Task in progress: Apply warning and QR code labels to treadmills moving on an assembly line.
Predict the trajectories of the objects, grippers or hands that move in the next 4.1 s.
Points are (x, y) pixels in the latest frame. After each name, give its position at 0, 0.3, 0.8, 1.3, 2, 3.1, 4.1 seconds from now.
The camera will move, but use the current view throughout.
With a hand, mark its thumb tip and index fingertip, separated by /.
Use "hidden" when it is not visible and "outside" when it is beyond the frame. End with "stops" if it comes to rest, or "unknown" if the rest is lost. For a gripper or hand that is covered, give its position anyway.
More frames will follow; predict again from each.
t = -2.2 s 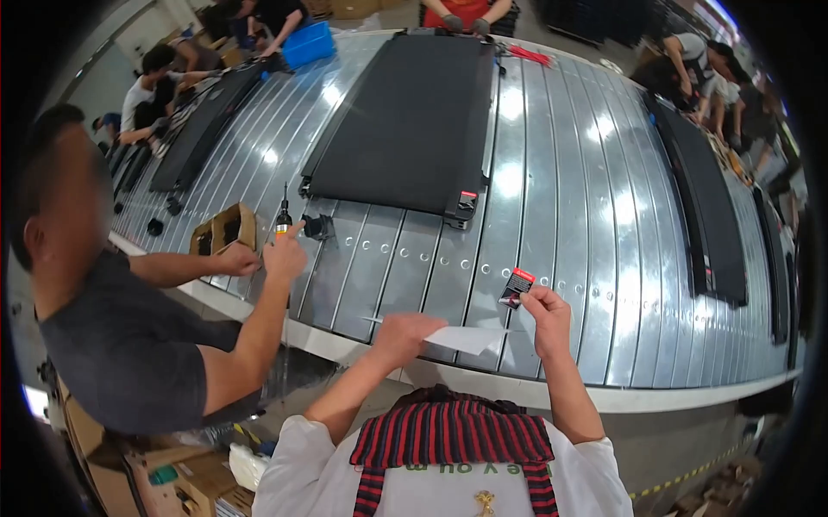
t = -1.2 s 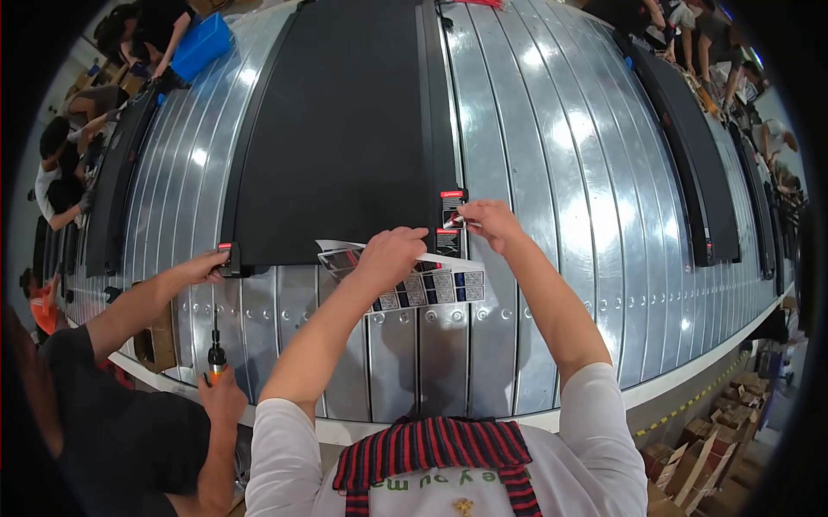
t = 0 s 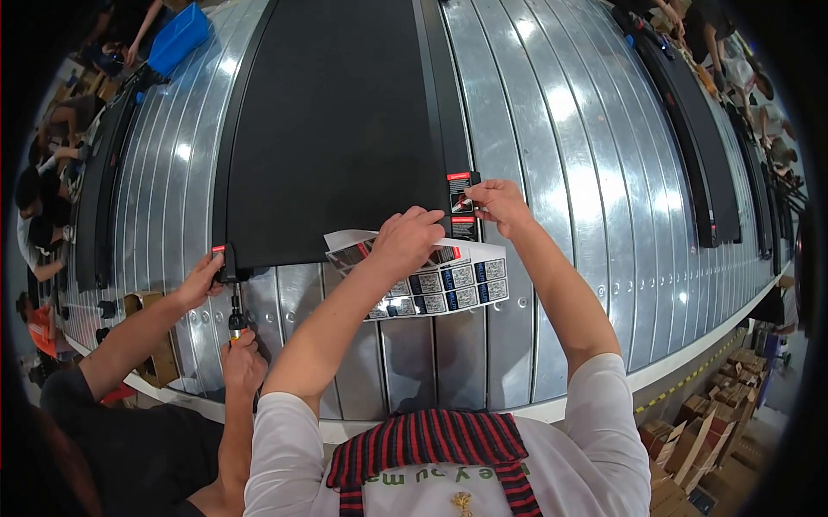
white label backing sheets: (427, 278) (428, 278) (427, 277) (427, 278) (424, 280) (328, 425) outside
left hand: (433, 247)/(432, 241) (435, 248)/(433, 241) (440, 246)/(440, 236) (440, 245)/(441, 235) (439, 251)/(436, 239) (248, 413)/(250, 365) outside/(294, 486)
right hand: (466, 190)/(469, 192) (466, 189)/(467, 192) (467, 191)/(469, 193) (467, 190)/(468, 194) (454, 207)/(479, 205) (363, 383)/(370, 360) outside

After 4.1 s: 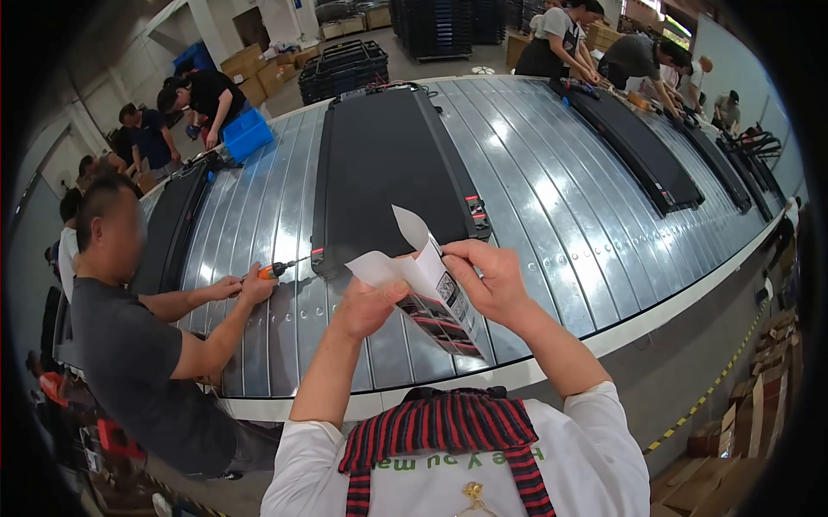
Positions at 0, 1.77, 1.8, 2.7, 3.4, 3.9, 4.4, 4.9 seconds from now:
white label backing sheets: (427, 287) (368, 300) (367, 306) (312, 298) (291, 305) (292, 296) stops
left hand: (403, 289)/(420, 257) (343, 277)/(347, 272) (341, 279)/(345, 275) (299, 271)/(310, 270) (305, 288)/(308, 289) (312, 277)/(316, 276) stops
right hand: (444, 266)/(444, 251) (359, 304)/(356, 299) (359, 299)/(356, 295) (294, 281)/(291, 274) (342, 237)/(343, 240) stops

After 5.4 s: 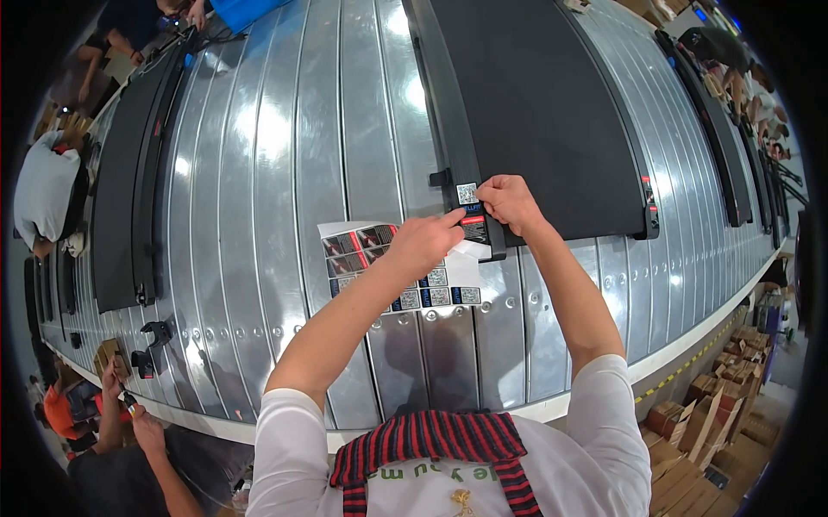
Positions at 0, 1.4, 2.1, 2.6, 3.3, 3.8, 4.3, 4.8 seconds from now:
white label backing sheets: (399, 271) (377, 398) (379, 445) (449, 453) (326, 475) (311, 463) (299, 472) (302, 450)
left hand: (447, 243)/(449, 238) (331, 366)/(335, 316) (396, 463)/(392, 430) (482, 458)/(470, 438) (355, 494)/(348, 457) (323, 464)/(322, 442) (301, 478)/(306, 453) (265, 441)/(269, 414)
right hand: (481, 193)/(481, 198) (388, 390)/(396, 352) (390, 461)/(403, 445) (479, 456)/(481, 441) (361, 483)/(370, 467) (348, 472)/(353, 462) (325, 476)/(331, 471) (289, 449)/(298, 443)

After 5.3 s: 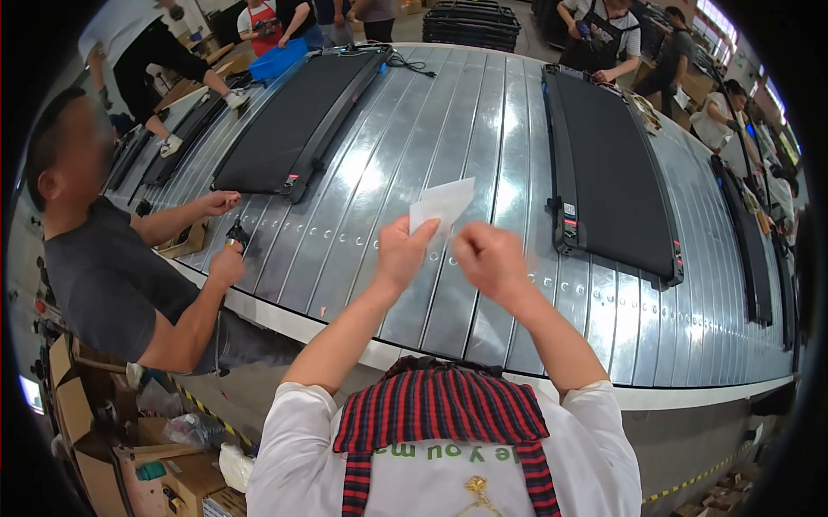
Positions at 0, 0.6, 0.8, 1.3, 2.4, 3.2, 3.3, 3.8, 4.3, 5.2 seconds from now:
white label backing sheets: (442, 226) (437, 253) (432, 236) (491, 274) (479, 406) (367, 479) (370, 480) (447, 445) (540, 378) hidden
red and black warning label: hidden (399, 245) (459, 226) (547, 188) (470, 376) (329, 467) (331, 467) (434, 419) hidden hidden
left hand: (435, 221)/(437, 220) (422, 236)/(423, 227) (422, 211)/(430, 207) (466, 244)/(469, 232) (459, 410)/(461, 393) (352, 477)/(354, 466) (355, 476)/(356, 465) (420, 450)/(434, 435) (513, 381)/(529, 371) (530, 360)/(546, 347)
right hand: (455, 243)/(458, 240) (414, 244)/(417, 238) (453, 250)/(455, 231) (542, 247)/(554, 201) (512, 388)/(486, 385) (375, 475)/(332, 474) (379, 475)/(336, 473) (479, 436)/(448, 420) unknown

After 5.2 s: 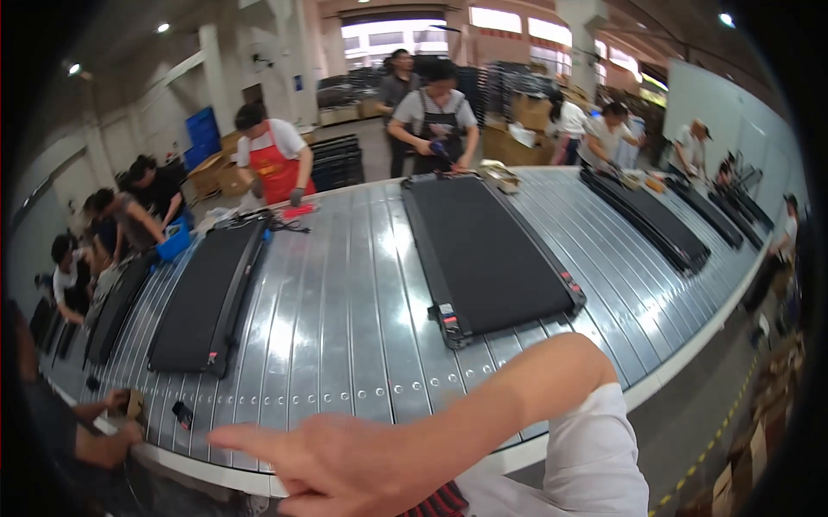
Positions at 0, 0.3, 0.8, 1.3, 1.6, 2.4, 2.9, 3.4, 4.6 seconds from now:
white label backing sheets: hidden hidden hidden (361, 486) (264, 502) (207, 454) (201, 422) (202, 402) (206, 380)
red and black warning label: hidden hidden hidden (255, 454) (204, 469) (197, 405) (214, 355) (217, 343) (220, 341)
left hand: (406, 455)/(413, 441) (393, 458)/(400, 443) (386, 445)/(393, 429) (333, 498)/(337, 482) outside/(260, 504) (191, 454)/(195, 448) (196, 416)/(199, 411) (204, 395)/(207, 395) (208, 370)/(209, 368)
right hand: (293, 498)/(220, 427) (168, 509)/(127, 441) (215, 505)/(175, 464) (300, 459)/(296, 457) (234, 469)/(236, 468) (215, 407)/(218, 408) (227, 353)/(229, 356) (231, 345)/(232, 347) (232, 342)/(234, 345)

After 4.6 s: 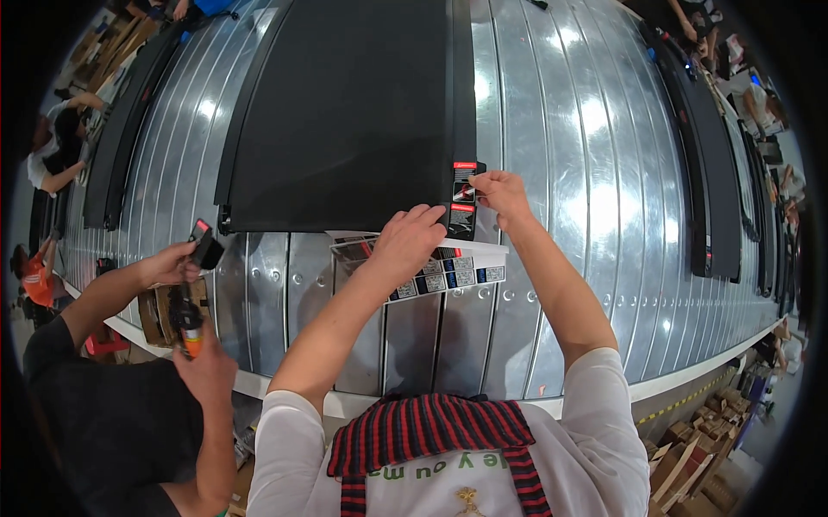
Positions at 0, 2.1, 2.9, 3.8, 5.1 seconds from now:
white label backing sheets: (427, 268) (431, 264) (425, 268) (328, 333) (549, 418)
red and black warning label: (464, 182) (465, 179) (467, 179) (490, 128) (490, 128)
left hand: (430, 244)/(431, 240) (442, 237)/(442, 226) (425, 255)/(431, 246) (287, 339)/(289, 308) (514, 445)/(544, 356)
right hand: (470, 178)/(472, 182) (472, 176)/(473, 181) (458, 178)/(486, 178) (370, 316)/(357, 309) (578, 393)/(580, 373)

